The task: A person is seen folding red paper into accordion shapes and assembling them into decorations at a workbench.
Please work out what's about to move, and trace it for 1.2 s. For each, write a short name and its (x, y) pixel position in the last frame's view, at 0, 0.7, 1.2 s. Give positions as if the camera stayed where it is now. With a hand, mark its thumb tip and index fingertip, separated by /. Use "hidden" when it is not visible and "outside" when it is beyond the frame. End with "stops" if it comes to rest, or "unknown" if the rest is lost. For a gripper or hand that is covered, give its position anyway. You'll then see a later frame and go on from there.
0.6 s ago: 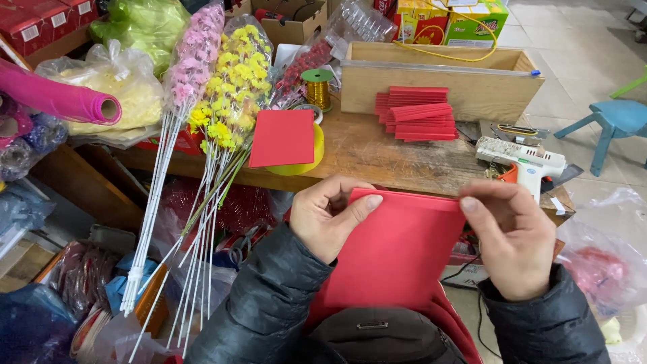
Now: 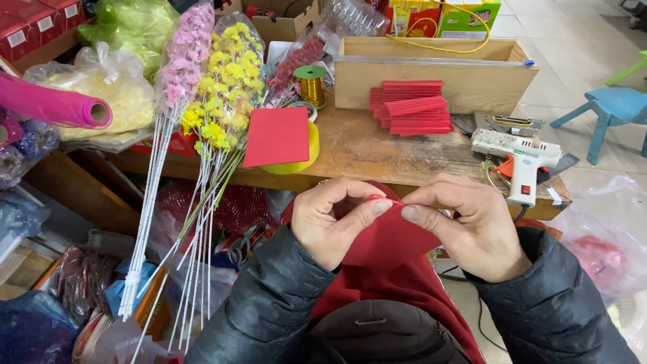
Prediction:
left hand: (387, 204)/(383, 200) (376, 198)/(370, 200) (352, 184)/(348, 185)
right hand: (404, 210)/(400, 208) (405, 215)/(410, 216) (453, 200)/(449, 199)

